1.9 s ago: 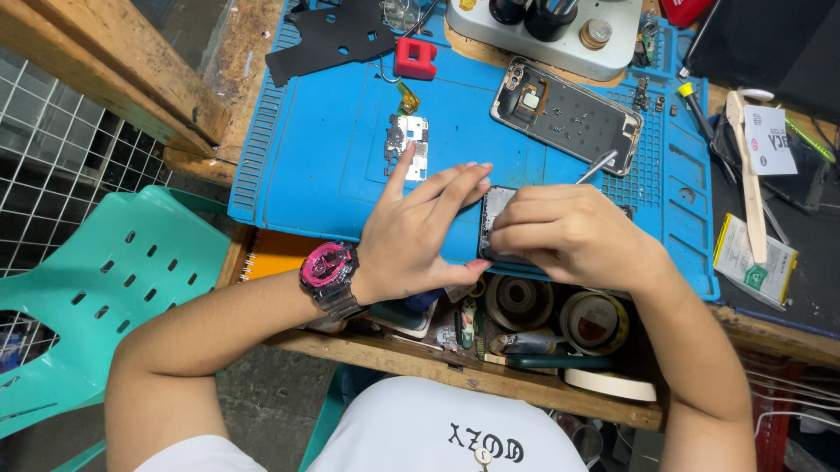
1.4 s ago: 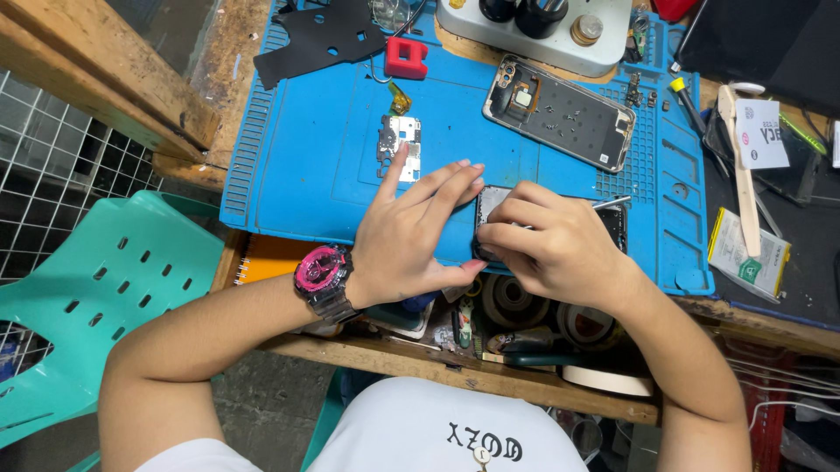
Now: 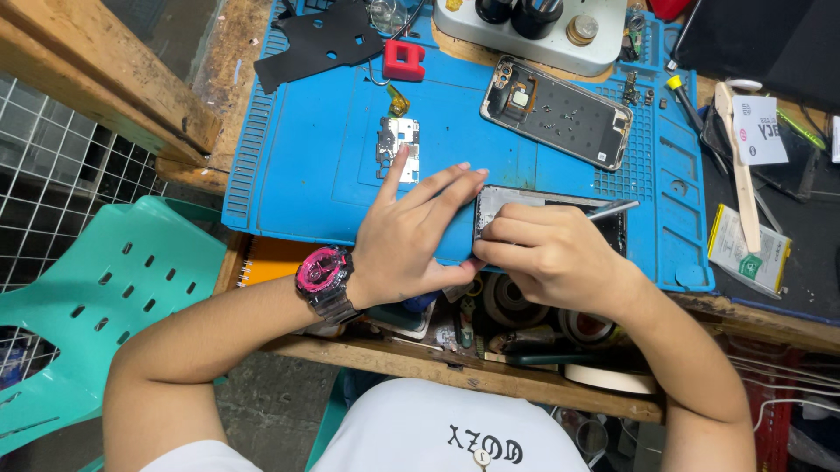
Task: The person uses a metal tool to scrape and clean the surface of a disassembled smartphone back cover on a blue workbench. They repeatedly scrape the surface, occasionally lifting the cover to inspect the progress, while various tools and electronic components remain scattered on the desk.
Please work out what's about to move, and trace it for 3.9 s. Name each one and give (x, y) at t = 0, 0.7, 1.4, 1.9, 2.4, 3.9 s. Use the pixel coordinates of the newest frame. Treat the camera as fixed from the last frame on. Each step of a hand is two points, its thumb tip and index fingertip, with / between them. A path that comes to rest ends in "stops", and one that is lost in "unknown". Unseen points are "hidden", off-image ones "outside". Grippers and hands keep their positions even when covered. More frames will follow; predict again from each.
gray and black phone back cover: (549, 228) (547, 230) (547, 219) (552, 233) (545, 255) (528, 262)
slim metal scraping tool: (589, 215) (560, 172) (610, 210) (624, 197) (614, 242) (610, 207)
left hand: (473, 263)/(482, 176) (477, 263)/(483, 228) (471, 237)/(474, 227) (466, 227)/(469, 215) (485, 252)/(473, 205) (506, 342)/(500, 330)
right hand: (502, 265)/(482, 251) (524, 262)/(495, 256) (574, 212)/(574, 197) (588, 210)/(585, 205) (572, 243)/(571, 235) (506, 190)/(501, 181)

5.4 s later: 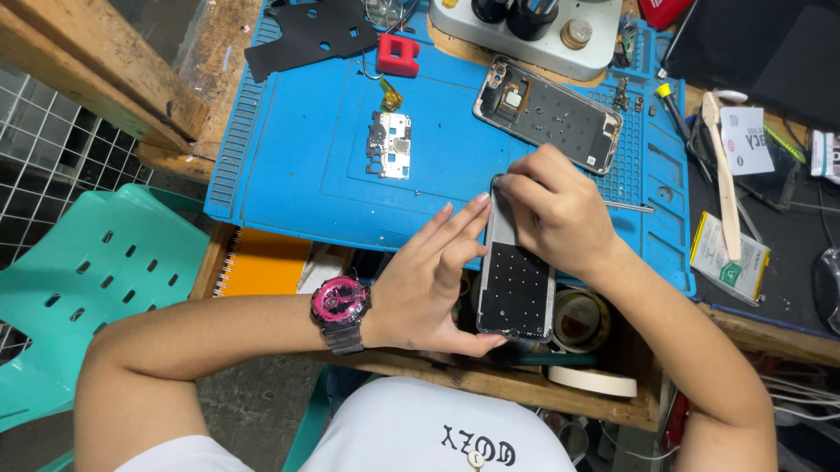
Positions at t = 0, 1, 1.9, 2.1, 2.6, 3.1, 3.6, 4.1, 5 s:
slim metal scraping tool: (605, 203) (607, 209) (608, 217) (607, 219) (606, 219) (618, 216) (615, 215) (608, 231) (614, 231)
left hand: (500, 338)/(484, 242) (500, 342)/(482, 237) (501, 341)/(476, 247) (499, 341)/(474, 249) (501, 337)/(474, 238) (502, 335)/(475, 248) stops
right hand: (510, 194)/(501, 183) (512, 193)/(502, 180) (512, 190)/(507, 178) (511, 192)/(506, 181) (518, 208)/(502, 194) (518, 189)/(514, 179) (516, 187)/(512, 177) (511, 208)/(506, 198) (516, 203)/(513, 193)

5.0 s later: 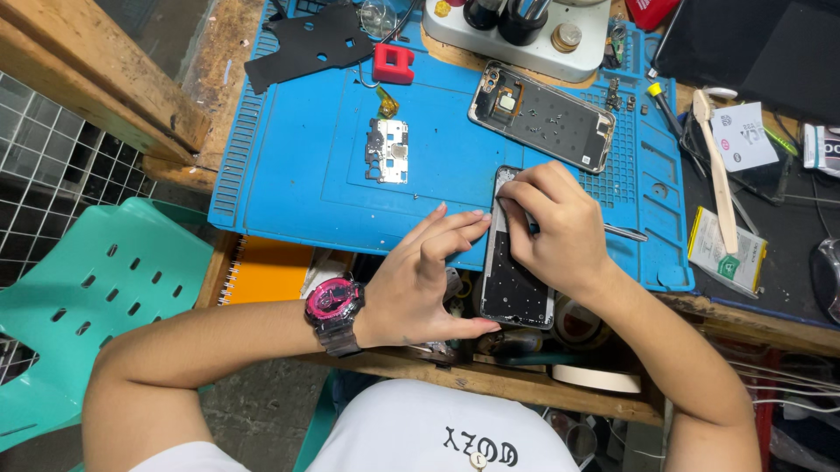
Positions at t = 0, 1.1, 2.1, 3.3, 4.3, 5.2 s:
slim metal scraping tool: (605, 227) (616, 234) (568, 258) (611, 221) (605, 264) (626, 246)
left hand: (495, 328)/(464, 252) (496, 334)/(469, 241) (476, 286)/(453, 275) (500, 339)/(498, 261) (506, 330)/(479, 205) (504, 334)/(484, 206)
right hand: (508, 203)/(505, 193) (511, 210)/(511, 201) (512, 235)/(513, 226) (509, 203)/(505, 196) (510, 252)/(497, 236) (509, 230)/(513, 216)

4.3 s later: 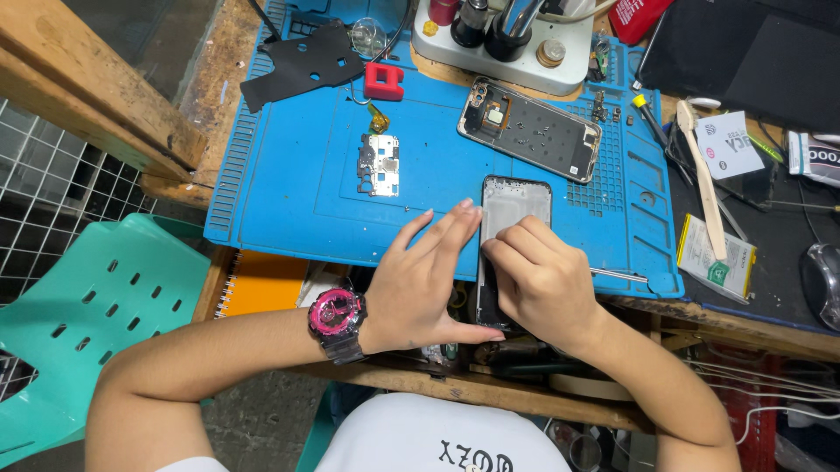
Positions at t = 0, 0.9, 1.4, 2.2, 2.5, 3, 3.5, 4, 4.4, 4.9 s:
slim metal scraping tool: (592, 270) (612, 253) (598, 253) (597, 252) (591, 258) (592, 264) (592, 258) (591, 261) (596, 273) (594, 260)
right hand: (500, 260)/(487, 245) (499, 239)/(502, 225) (494, 236)/(495, 227) (498, 240)/(497, 231) (494, 247)/(492, 238) (495, 257)/(491, 249) (495, 239)/(494, 228) (493, 245)/(490, 237) (498, 265)/(495, 253) (496, 243)/(494, 234)

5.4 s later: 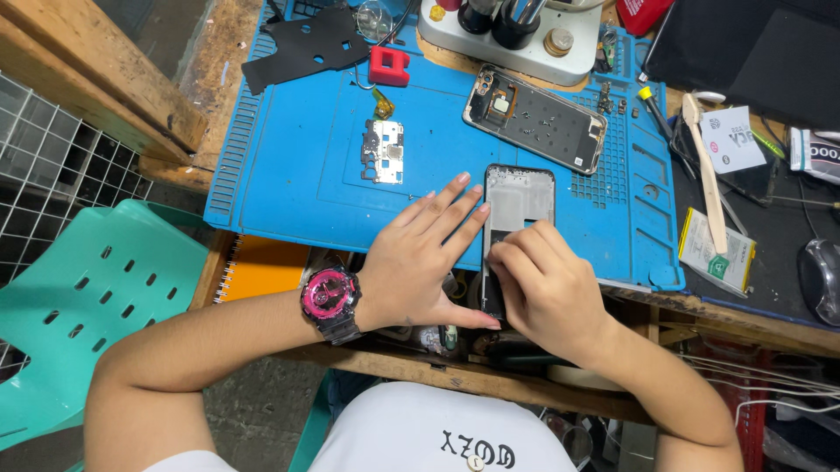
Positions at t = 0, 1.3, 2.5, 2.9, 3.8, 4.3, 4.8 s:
slim metal scraping tool: (598, 282) (602, 289) (601, 280) (600, 281) (600, 291) (606, 295) (605, 312)
left hand: (496, 323)/(483, 204) (496, 321)/(482, 204) (497, 320)/(482, 205) (496, 319)/(482, 205) (497, 322)/(486, 206) (499, 322)/(489, 208) (483, 305)/(487, 291)
right hand: (499, 265)/(495, 257) (503, 290)/(499, 279) (501, 273)/(499, 265) (499, 270)/(497, 261) (501, 276)/(496, 266) (505, 291)/(502, 280) (501, 307)/(505, 300)

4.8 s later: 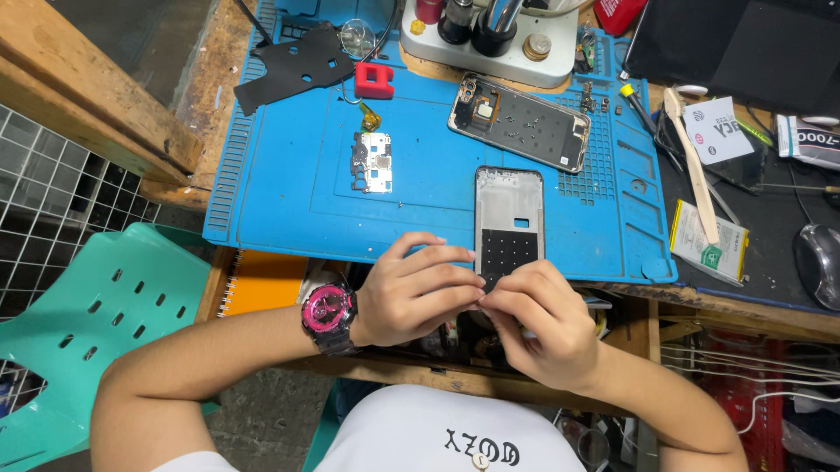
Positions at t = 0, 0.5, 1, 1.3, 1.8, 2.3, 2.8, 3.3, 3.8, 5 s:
gray and black phone back cover: (509, 241) (513, 243) (528, 261) (541, 255) (534, 259) (537, 256) (535, 256) (535, 242) (517, 189) (520, 185)
slim metal scraping tool: (589, 303) (574, 308) (591, 244) (594, 243) (571, 247) (574, 247) (607, 235) (579, 226) (618, 208) (595, 218)
left hand: (473, 304)/(475, 290) (479, 315)/(474, 307) (460, 310)/(479, 299) (456, 275)/(473, 259) (466, 245)/(481, 216) (461, 242)/(460, 228) (477, 293)/(485, 247) (490, 328)/(501, 296) (497, 279)/(508, 250) (476, 255)/(511, 145)
right hand: (491, 305)/(492, 297) (527, 273)/(532, 269) (560, 228)/(565, 226) (563, 227)/(568, 222) (545, 236)/(546, 227) (551, 235)/(552, 230) (556, 212)/(557, 206) (554, 216)/(556, 210) (519, 188)/(522, 180) (500, 203)/(500, 193)

